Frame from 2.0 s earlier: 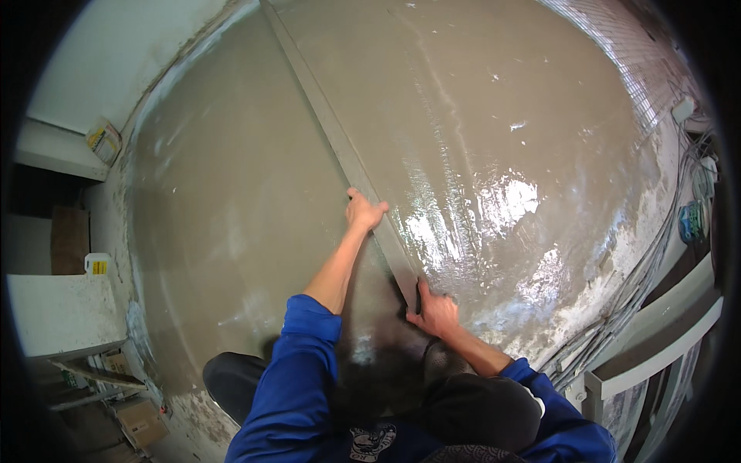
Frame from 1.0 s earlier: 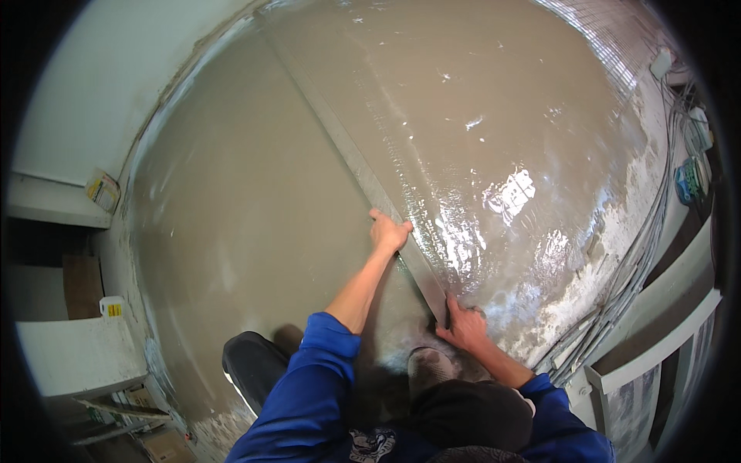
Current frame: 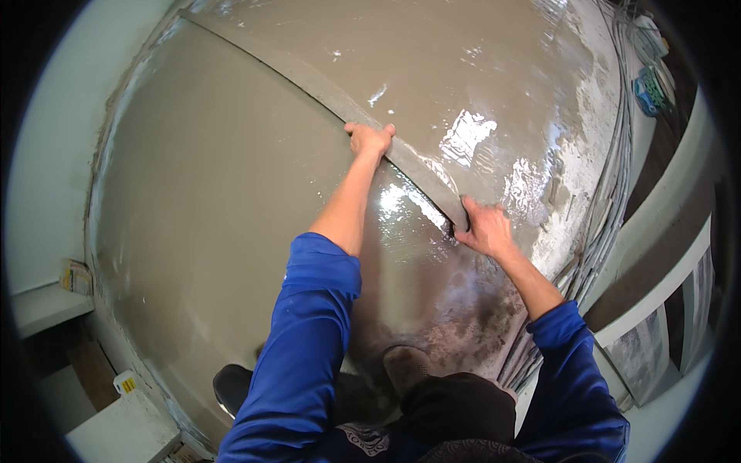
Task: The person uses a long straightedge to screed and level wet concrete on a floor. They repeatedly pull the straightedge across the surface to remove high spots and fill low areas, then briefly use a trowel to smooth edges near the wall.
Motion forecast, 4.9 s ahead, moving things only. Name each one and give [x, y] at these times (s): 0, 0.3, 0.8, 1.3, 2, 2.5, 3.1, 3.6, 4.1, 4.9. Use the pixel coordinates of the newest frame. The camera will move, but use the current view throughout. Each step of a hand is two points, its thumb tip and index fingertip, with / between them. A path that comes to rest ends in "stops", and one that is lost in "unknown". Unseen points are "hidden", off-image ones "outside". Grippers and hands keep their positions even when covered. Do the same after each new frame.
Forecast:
long metal straightedge: [338, 104] [339, 99] [329, 97] [320, 91] [325, 86] [335, 78] [385, 54] [411, 53] [435, 56] [485, 26]
left hand: [393, 131]/[340, 132] [363, 130]/[318, 133] [190, 208]/[168, 203] [308, 164]/[281, 152] [388, 132]/[334, 132] [397, 128]/[344, 126] [441, 112]/[389, 105] [467, 115]/[416, 106] [488, 123]/[440, 117] [507, 76]/[467, 61]
right hand: [459, 235]/[468, 210] [460, 230]/[470, 207] [457, 224]/[472, 198] [492, 262]/[505, 209] [451, 235]/[458, 201] [460, 226]/[468, 199] [495, 212]/[502, 188] [516, 218]/[524, 196] [535, 228]/[545, 209] [545, 177]/[556, 161]

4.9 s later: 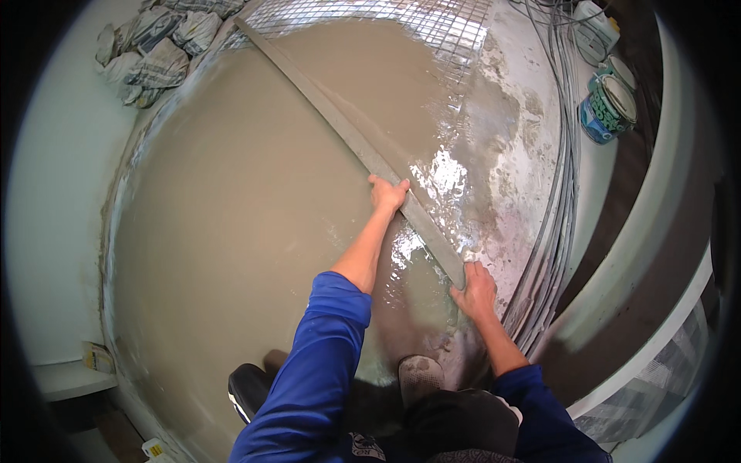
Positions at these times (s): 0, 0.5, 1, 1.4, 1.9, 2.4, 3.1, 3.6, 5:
long metal straightedge: [360, 147] [375, 132] [386, 106] [392, 78] [348, 118] [378, 84] [412, 38] [416, 32] [299, 119]
left hand: [408, 183]/[366, 177] [417, 167]/[376, 161] [425, 138]/[389, 135] [340, 230]/[313, 212] [263, 341]/[244, 331] [231, 355]/[215, 347] [207, 369]/[193, 363] [210, 372]/[195, 365] [332, 140]/[311, 144]
right hand: [455, 290]/[466, 270] [470, 272]/[482, 253] [473, 226]/[485, 208] [466, 172]/[477, 157] [402, 224]/[416, 206] [456, 177]/[467, 165] [519, 117]/[523, 106] [524, 103]/[529, 94] [360, 259]/[375, 240]

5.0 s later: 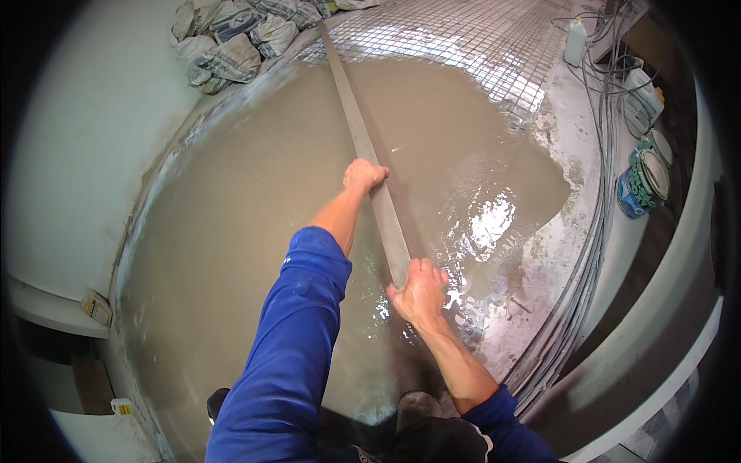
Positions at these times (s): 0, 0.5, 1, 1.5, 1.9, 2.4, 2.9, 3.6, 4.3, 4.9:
long metal straightedge: [364, 148] [359, 216] [296, 237] [296, 268] [301, 270] [307, 273] [306, 266] [320, 252] [352, 233] [369, 212]
left hand: [389, 174]/[368, 174] [414, 268]/[389, 267] [367, 294]/[335, 294] [361, 303]/[335, 309] [360, 302]/[334, 307] [344, 289]/[310, 288] [349, 289]/[315, 289] [369, 282]/[330, 278] [399, 278]/[361, 269] [411, 257]/[375, 246]
right hand: [392, 290]/[410, 276] [433, 375]/[451, 366] [416, 383]/[428, 366] [421, 383]/[430, 368] [418, 384]/[426, 368] [418, 382]/[427, 364] [419, 387]/[428, 369] [430, 385]/[442, 369] [445, 389]/[459, 377] [440, 376]/[455, 364]

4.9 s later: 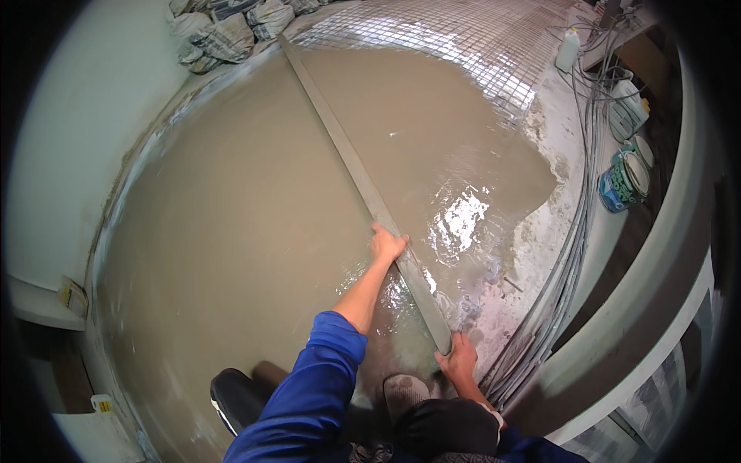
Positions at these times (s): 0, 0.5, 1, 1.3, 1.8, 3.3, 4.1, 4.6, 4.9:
long metal straightedge: [368, 192] [380, 177] [419, 140] [441, 118] [472, 86] [475, 121] [341, 144] stops
left hand: [407, 237]/[371, 226] [410, 215]/[374, 202] [402, 221]/[375, 198] [214, 290]/[195, 271] [156, 390]/[137, 390] [169, 421]/[150, 423] [163, 357]/[147, 344] [196, 308]/[187, 288] [193, 323]/[183, 302]
right hand: [437, 355]/[452, 342] [432, 337]/[448, 324] [456, 278]/[471, 267] [480, 235]/[493, 223] [529, 177]/[539, 174] [517, 187]/[529, 180] [474, 262]/[496, 249] outside outside

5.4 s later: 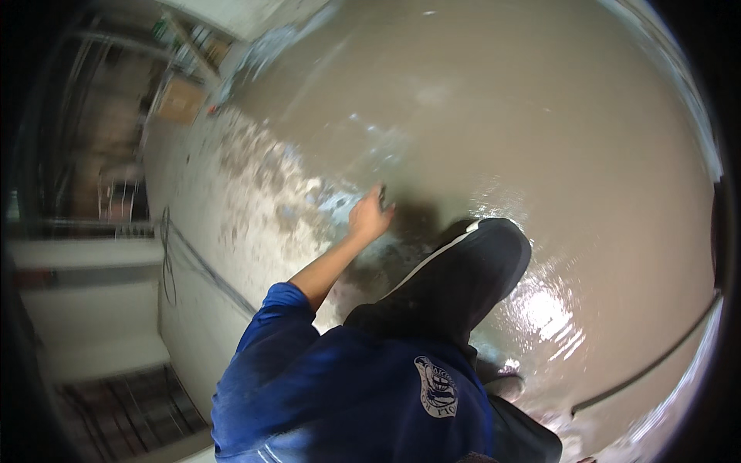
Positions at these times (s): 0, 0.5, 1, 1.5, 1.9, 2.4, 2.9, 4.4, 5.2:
trowel with orange handle: [214, 109] [214, 109] [214, 109] [214, 109] [214, 109] [214, 109] [214, 109] [240, 275] [399, 430]
left hand: [394, 208]/[379, 183] [331, 282]/[319, 270] [237, 242]/[231, 215] [162, 161]/[172, 138] [140, 239]/[146, 233] [146, 140]/[146, 139] [208, 120]/[205, 113] [105, 246]/[109, 250] outside/[550, 430]
right hand: [590, 458]/outside [662, 313]/[675, 295] outside outside outside [170, 397]/[178, 399] [147, 213]/[155, 217] [109, 241]/[133, 256] outside

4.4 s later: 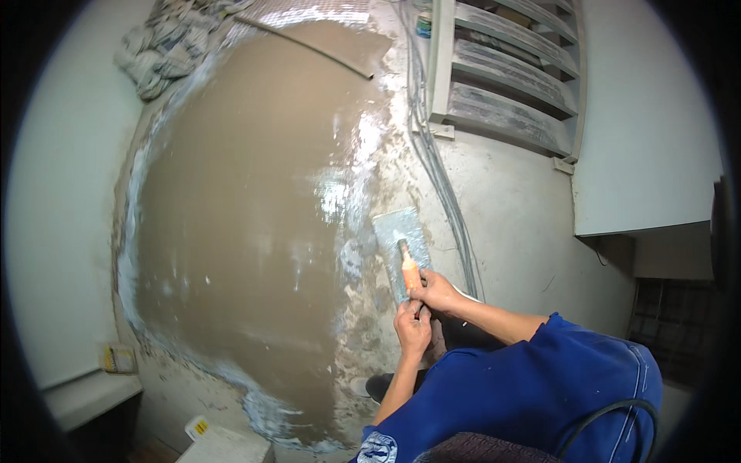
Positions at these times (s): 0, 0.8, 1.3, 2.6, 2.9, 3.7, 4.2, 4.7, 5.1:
long metal straightedge: [306, 44] [306, 44] [306, 44] [240, 62] [234, 63] [241, 51] [252, 33] [257, 28] [259, 28]
trowel with orange handle: [404, 255] [425, 134] [411, 143] [376, 185] [372, 125] [375, 123] [377, 144] [373, 82] [394, 114]
left hand: [424, 310]/[422, 302] [348, 98]/[331, 101] [370, 78]/[357, 85] [293, 52]/[284, 61] [287, 51]/[277, 60] [298, 34]/[283, 45] [314, 12]/[299, 24] [317, 9]/[305, 17] [315, 16]/[301, 25]
right hand: [407, 293]/[412, 282] [424, 103]/[425, 101] [412, 101]/[416, 101] [376, 140]/[378, 143] [369, 98]/[372, 101] [370, 93]/[373, 97] [373, 96]/[375, 101] [372, 61]/[376, 65] [387, 76]/[391, 80]

